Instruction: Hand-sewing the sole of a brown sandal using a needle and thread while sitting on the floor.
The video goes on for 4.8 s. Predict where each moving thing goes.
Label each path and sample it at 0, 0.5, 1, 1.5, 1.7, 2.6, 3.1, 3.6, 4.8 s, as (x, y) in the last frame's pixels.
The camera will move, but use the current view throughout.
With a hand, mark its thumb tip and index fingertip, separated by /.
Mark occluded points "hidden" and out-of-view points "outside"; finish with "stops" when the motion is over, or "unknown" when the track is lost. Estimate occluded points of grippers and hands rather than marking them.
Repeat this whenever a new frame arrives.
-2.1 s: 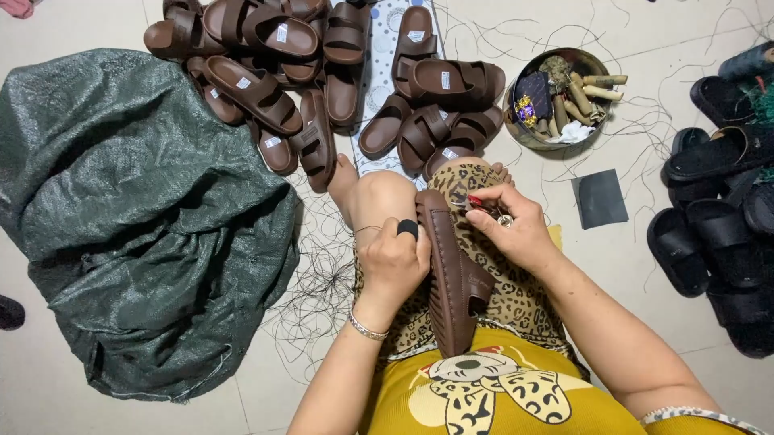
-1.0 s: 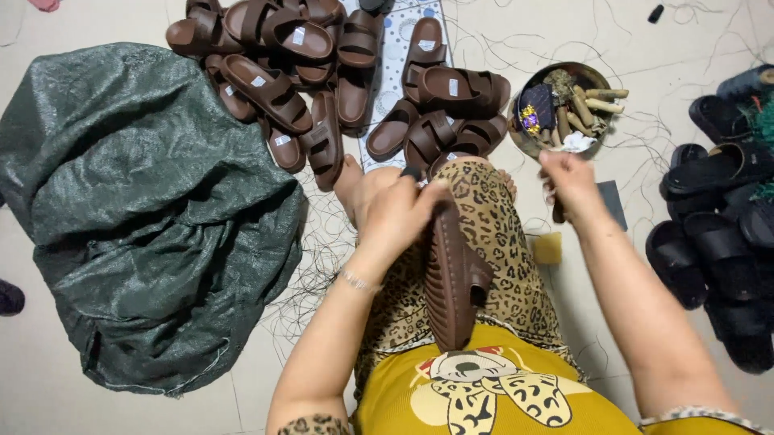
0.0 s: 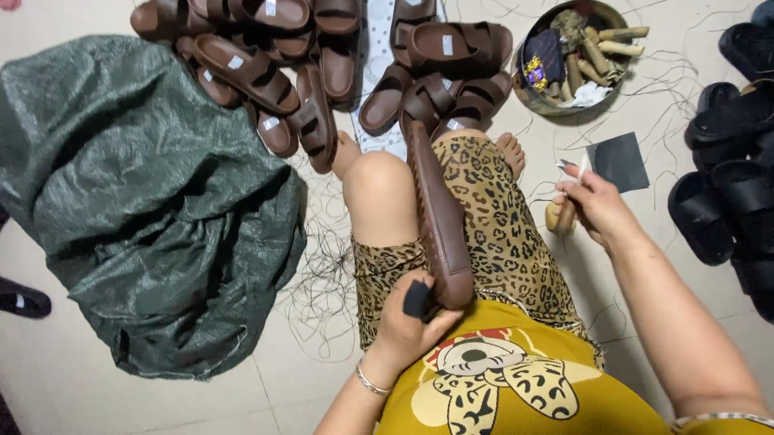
brown sandal: (440, 215) (438, 203) (436, 191) (441, 198) (441, 198) (437, 188) (436, 204) stops
wooden-handled sewing awl: (566, 215) (506, 254) (514, 248) (497, 245) (514, 247) (505, 246) (611, 226) (550, 266) hidden
dark sewing thread: hidden hidden hidden hidden hidden (389, 202) (387, 247) (326, 273) hidden
left hand: (459, 313)/(435, 277) (454, 292)/(428, 217) (473, 279)/(439, 211) (438, 293)/(434, 303) (400, 366)/(415, 330) (453, 278)/(455, 251) (372, 266)/(368, 241) (257, 283)/(240, 261) (297, 256)/(283, 236)
right hand: (567, 185)/(564, 168) (516, 273)/(473, 258) (532, 273)/(484, 247) (497, 235)/(485, 209) (445, 324)/(440, 331) (479, 254)/(481, 241) (594, 257)/(559, 205) (513, 279)/(509, 285) (703, 175)/(704, 139)

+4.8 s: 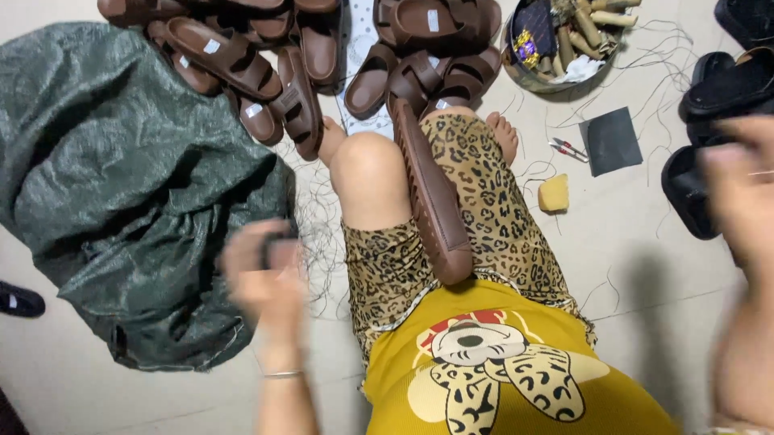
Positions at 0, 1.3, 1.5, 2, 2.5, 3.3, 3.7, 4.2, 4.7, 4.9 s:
brown sandal: (433, 193) (430, 166) (430, 165) (432, 163) (426, 153) (434, 168) stops
dark sewing thread: hidden hidden hidden hidden hidden (482, 238) (481, 238) (485, 251) (451, 242) (436, 238)
left hand: (295, 246)/(280, 226) (464, 274)/(431, 204) (465, 271)/(432, 204) (470, 266)/(434, 203) (471, 257)/(417, 188) (422, 244)/(419, 223) (476, 268)/(468, 276) (475, 271)/(471, 271) (386, 234)/(385, 201) (417, 285)/(398, 312)
right hand: (714, 159)/(717, 120) (506, 259)/(476, 245) (506, 258)/(472, 243) (510, 264)/(477, 233) (471, 230)/(458, 226) (578, 246)/(512, 225) (493, 238)/(506, 251) (490, 243)/(466, 241) (485, 205)/(471, 203) (682, 108)/(684, 82)

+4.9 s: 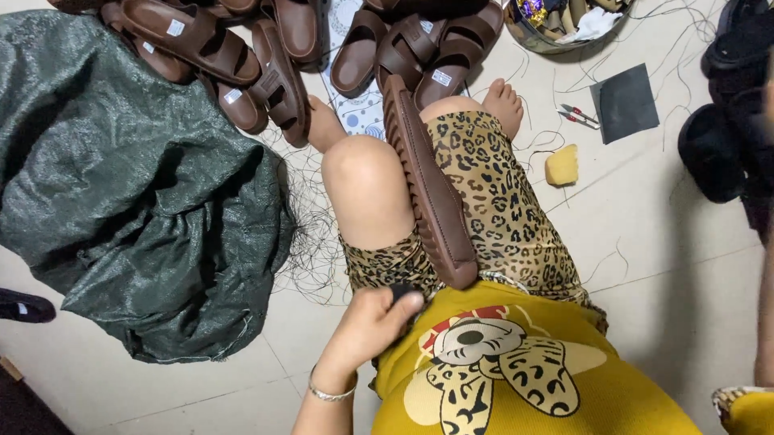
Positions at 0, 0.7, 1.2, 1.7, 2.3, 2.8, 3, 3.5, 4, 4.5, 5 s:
wooden-handled sewing awl: hidden hidden hidden (515, 256) (489, 248) (561, 239) (541, 280) (668, 160) (500, 258) (506, 253) (511, 248)
dark sewing thread: (436, 265) (378, 256) hidden hidden hidden (488, 245) (392, 237) (425, 239) (456, 241) (483, 243) hidden
left hand: (418, 301)/(400, 329) (259, 203)/(278, 197) (418, 275)/(385, 222) (466, 281)/(419, 217) (407, 308)/(418, 288) (409, 266)/(397, 236) (404, 266)/(392, 235) (338, 267)/(331, 239) (461, 320)/(472, 290) (441, 329)/(449, 333) (453, 294)/(425, 216)
right hand: (724, 72)/(730, 38) (496, 289)/(518, 310) (529, 281)/(472, 253) (531, 291)/(483, 248) (478, 256)/(464, 227) (539, 257)/(511, 249) (514, 312)/(523, 313) (644, 131)/(670, 135) (505, 274)/(485, 248) (516, 217)/(520, 237) (524, 284)/(473, 251)

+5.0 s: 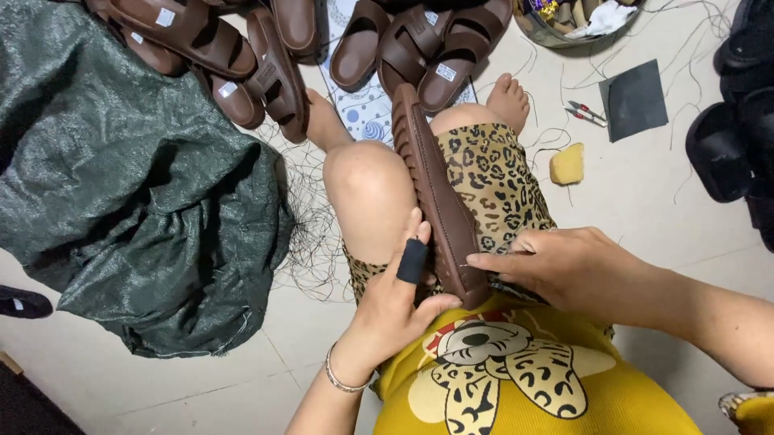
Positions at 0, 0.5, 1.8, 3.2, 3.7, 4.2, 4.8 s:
wooden-handled sewing awl: (518, 254) hidden (545, 266) (536, 249) hidden hidden (523, 250)
left hand: (457, 301)/(429, 222) (468, 287)/(421, 216) (430, 282)/(426, 260) (462, 301)/(439, 298) (465, 305)/(436, 328) (384, 283)/(364, 252) (470, 290)/(437, 222)
right hand: (530, 290)/(478, 258) (462, 264)/(459, 254) (511, 286)/(524, 300) (500, 251)/(489, 266) (499, 226)/(516, 260) (539, 262)/(489, 234) (534, 290)/(484, 251)

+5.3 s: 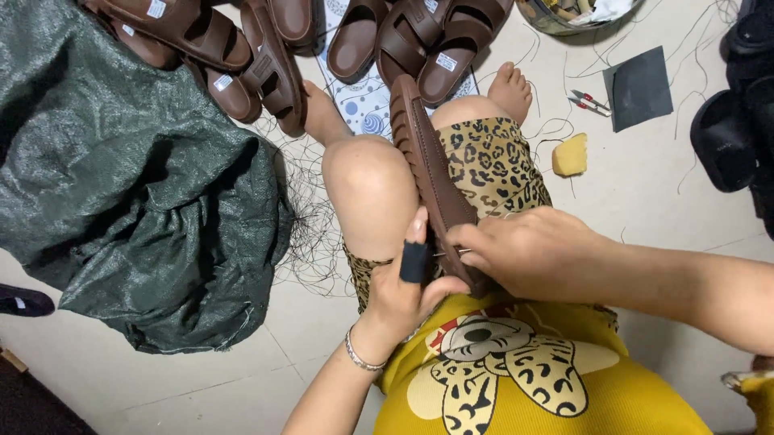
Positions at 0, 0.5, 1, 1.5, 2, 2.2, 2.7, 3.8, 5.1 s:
brown sandal: (435, 181) (443, 189) (444, 199) (444, 199) (444, 199) (446, 201) (441, 197) (433, 185) (432, 181)
wooden-handled sewing awl: (467, 250) (482, 253) (499, 257) (516, 263) (537, 269) hidden hidden hidden (451, 248)
left hand: (470, 287)/(418, 216) (448, 280)/(450, 254) (408, 273)/(396, 238) (274, 269)/(268, 249) (450, 283)/(420, 272) (453, 303)/(437, 322) (420, 284)/(391, 243) (468, 284)/(425, 217) (466, 292)/(469, 290)
right hand: (470, 263)/(466, 240) (505, 264)/(482, 234) (521, 310)/(522, 307) outside/(744, 56) (510, 284)/(501, 285) (521, 229)/(529, 262) (522, 256)/(484, 227) (484, 248)/(485, 245) (479, 257)/(469, 238)

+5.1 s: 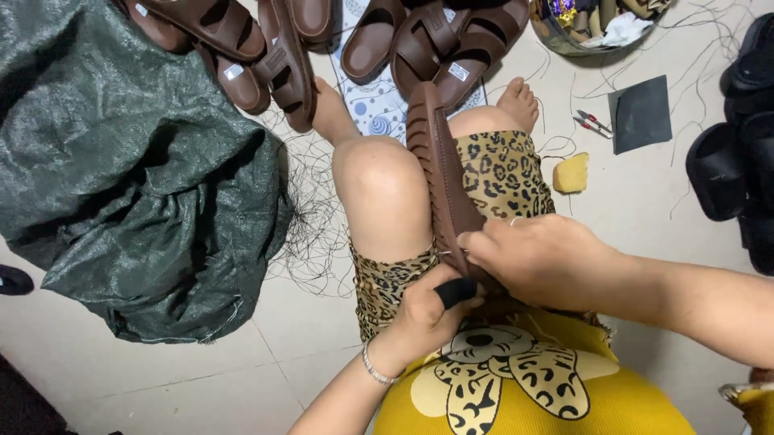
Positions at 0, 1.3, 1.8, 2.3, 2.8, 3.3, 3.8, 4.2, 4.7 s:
brown sandal: (445, 184) (449, 186) (466, 204) (457, 202) (451, 246) (466, 242) stops
wooden-handled sewing awl: (460, 251) hidden (586, 239) (519, 271) (560, 240) (561, 252) (562, 263) (563, 272) (546, 281)
dark sewing thread: hidden hidden (522, 243) (514, 255) (506, 265) (499, 276) (457, 268) (421, 262) (383, 254)
left hand: (471, 297)/(474, 295) (457, 275)/(449, 244) (431, 271)/(412, 227) (488, 286)/(425, 213) (479, 318)/(419, 234) (446, 302)/(429, 266) (436, 303)/(434, 290) (418, 280)/(444, 264) (279, 191)/(301, 198)
right hand: (487, 262)/(479, 243) (489, 257)/(491, 250) (607, 246)/(563, 217) (531, 269)/(521, 258) (529, 244)/(529, 238) (529, 280)/(524, 262) (534, 240)/(531, 229) (529, 280)/(508, 251) (522, 244)/(524, 279)

